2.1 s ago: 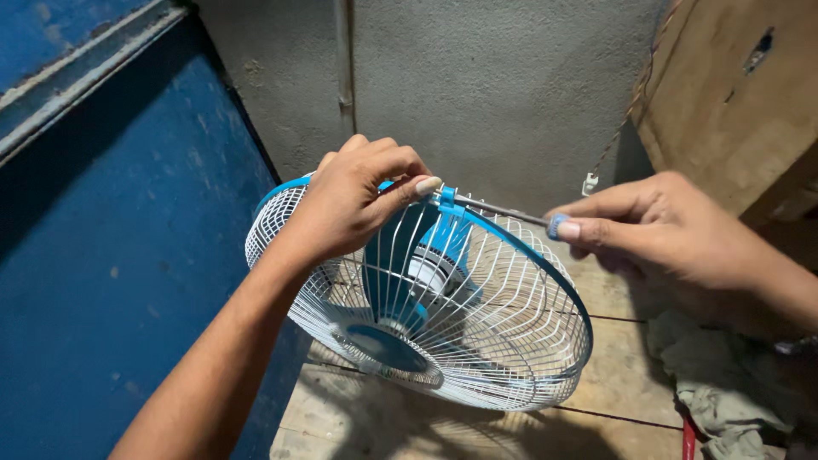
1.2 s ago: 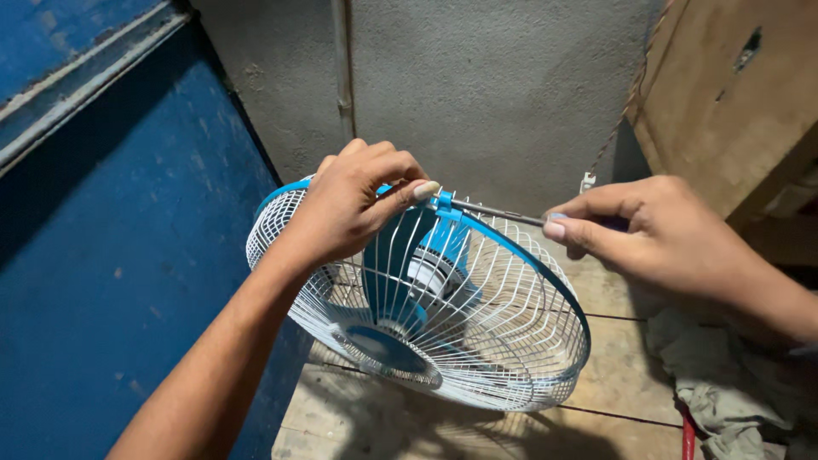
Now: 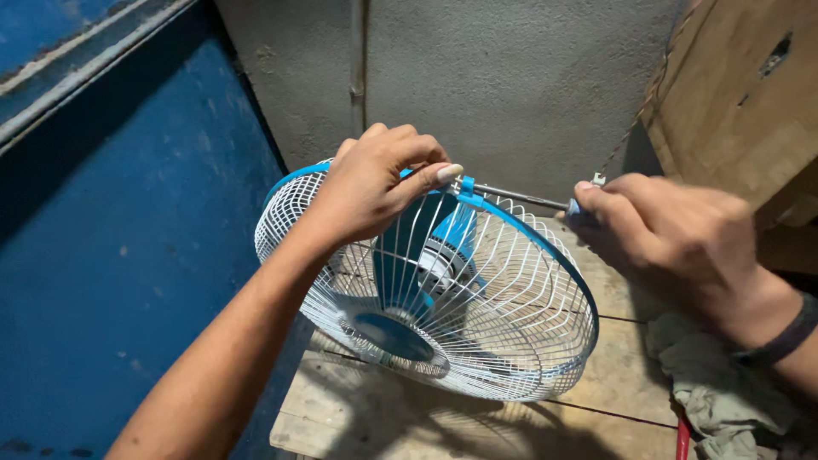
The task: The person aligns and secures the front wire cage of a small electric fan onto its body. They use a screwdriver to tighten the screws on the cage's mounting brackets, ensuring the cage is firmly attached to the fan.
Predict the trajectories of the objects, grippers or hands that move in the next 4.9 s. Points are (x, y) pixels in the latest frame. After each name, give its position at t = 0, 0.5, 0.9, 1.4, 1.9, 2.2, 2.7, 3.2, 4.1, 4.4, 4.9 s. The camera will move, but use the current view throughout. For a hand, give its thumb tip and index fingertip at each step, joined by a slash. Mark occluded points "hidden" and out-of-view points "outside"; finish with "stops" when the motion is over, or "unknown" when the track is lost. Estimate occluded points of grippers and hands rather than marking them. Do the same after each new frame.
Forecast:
blue-handled screwdriver: (573, 208) (574, 206) (575, 213) (575, 210) (584, 205) (585, 210) (585, 215) (574, 234) (576, 227) (577, 210) (580, 214)
right hand: (578, 218)/(585, 195) (589, 232)/(582, 195) (572, 229)/(591, 206) (584, 222)/(599, 192) (597, 225)/(604, 194) (602, 214)/(603, 214) (596, 225)/(604, 211) (600, 226)/(591, 257) (582, 247)/(589, 225) (598, 217)/(584, 195) (597, 239)/(579, 207)

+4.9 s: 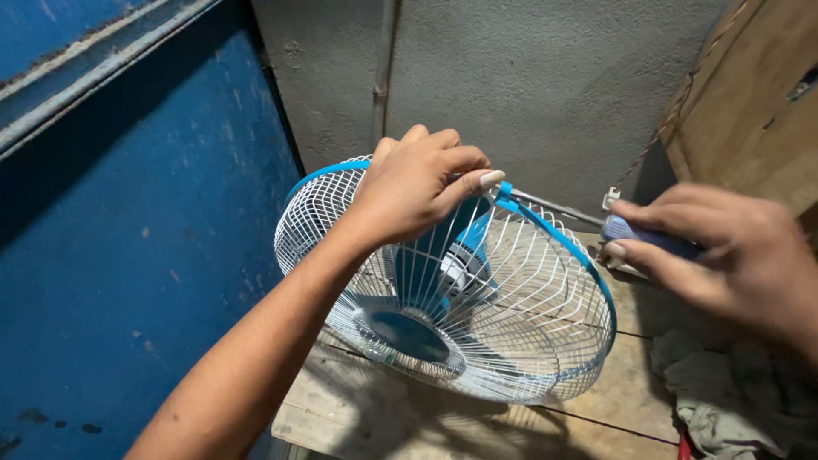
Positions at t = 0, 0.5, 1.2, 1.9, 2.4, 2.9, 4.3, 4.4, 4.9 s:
right hand: (627, 253)/(611, 219) (623, 233)/(622, 238) (617, 245)/(633, 226) (626, 249)/(633, 228) (634, 249)/(639, 215) (618, 248)/(594, 224) (622, 250)/(615, 224) (618, 261)/(611, 231) (633, 263)/(615, 209)

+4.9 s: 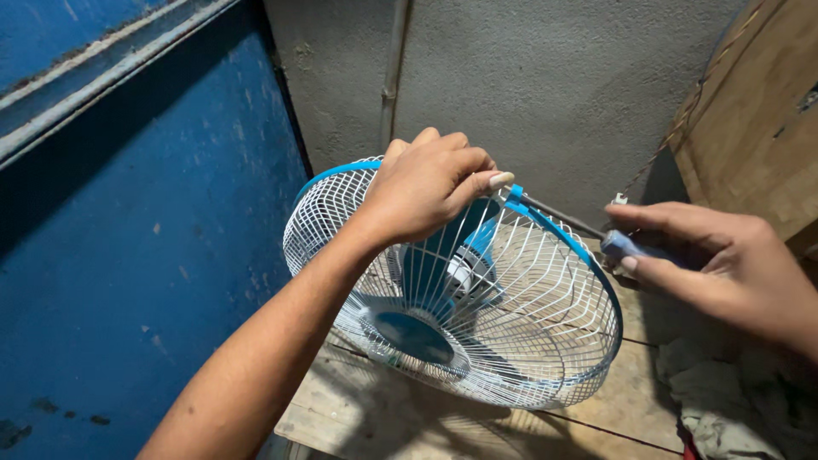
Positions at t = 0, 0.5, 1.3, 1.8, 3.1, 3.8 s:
blue-handled screwdriver: (612, 243) (616, 230) (612, 233) (612, 232) (616, 227) (618, 224)
right hand: (636, 268)/(618, 215) (613, 257)/(628, 228) (614, 254)/(630, 229) (610, 258)/(629, 224) (634, 225)/(622, 229) (629, 244)/(628, 228)

